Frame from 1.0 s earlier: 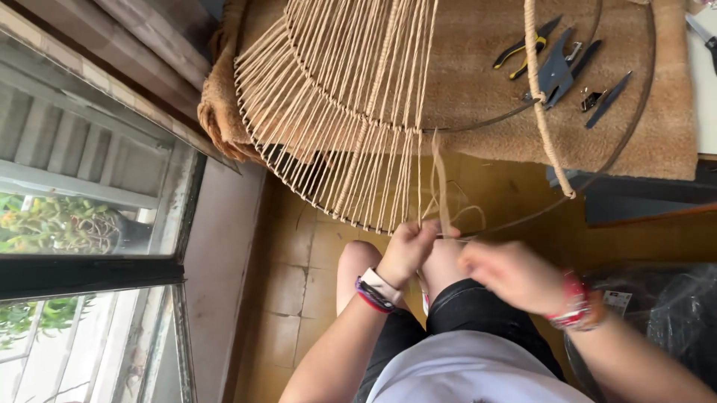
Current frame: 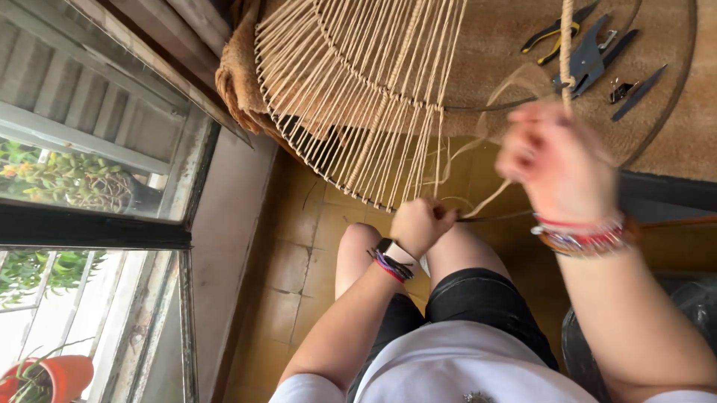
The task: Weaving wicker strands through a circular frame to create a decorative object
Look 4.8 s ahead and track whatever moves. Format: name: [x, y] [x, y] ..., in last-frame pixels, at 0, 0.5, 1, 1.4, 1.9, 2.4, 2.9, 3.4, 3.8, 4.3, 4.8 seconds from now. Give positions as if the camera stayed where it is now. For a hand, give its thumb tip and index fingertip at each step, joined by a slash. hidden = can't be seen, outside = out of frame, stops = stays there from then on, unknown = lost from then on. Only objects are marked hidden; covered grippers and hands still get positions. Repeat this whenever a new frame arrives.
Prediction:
long beige wicker strand: [488, 198] [485, 197] [468, 181] [492, 164] [471, 195] [484, 215] [501, 189] [427, 221] [425, 212] [432, 195] [433, 191]
left hand: [460, 209]/[440, 220] [458, 212]/[437, 228] [455, 200]/[444, 229] [453, 202]/[453, 217] [460, 220]/[450, 225] [459, 217]/[445, 228] [458, 213]/[445, 230] [423, 229]/[438, 233] [422, 225]/[433, 228] [422, 235]/[431, 244] [422, 234]/[432, 245]
right hand: [531, 125]/[512, 134] [506, 168]/[491, 160] [465, 221]/[452, 217] [529, 75]/[519, 86] [496, 185]/[466, 170] [477, 185]/[461, 180] [474, 225]/[458, 187] [447, 264]/[443, 256] [470, 174]/[466, 167] [443, 102]/[443, 104] [439, 106]/[445, 105]

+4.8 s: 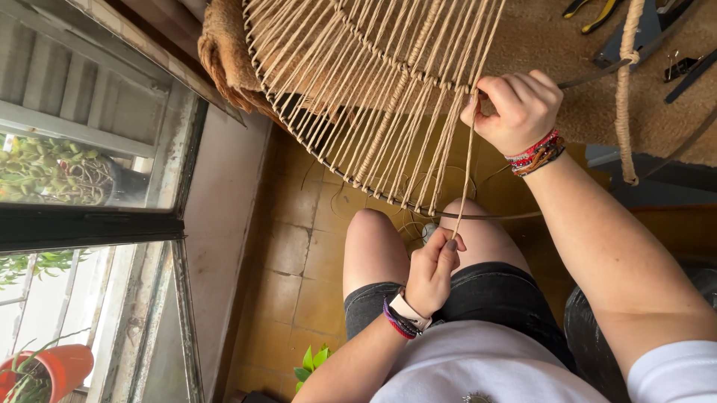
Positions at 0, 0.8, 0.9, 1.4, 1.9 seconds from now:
long beige wicker strand: [465, 193] [450, 198] [450, 200] [459, 199] [451, 247]
left hand: [451, 241]/[461, 252] [445, 218]/[454, 224] [446, 217]/[456, 223] [446, 205]/[439, 195] [447, 244]/[461, 247]
right hand: [476, 92]/[483, 90] [490, 110]/[488, 85] [504, 135]/[502, 117] [468, 183]/[463, 185] [513, 315]/[503, 320]

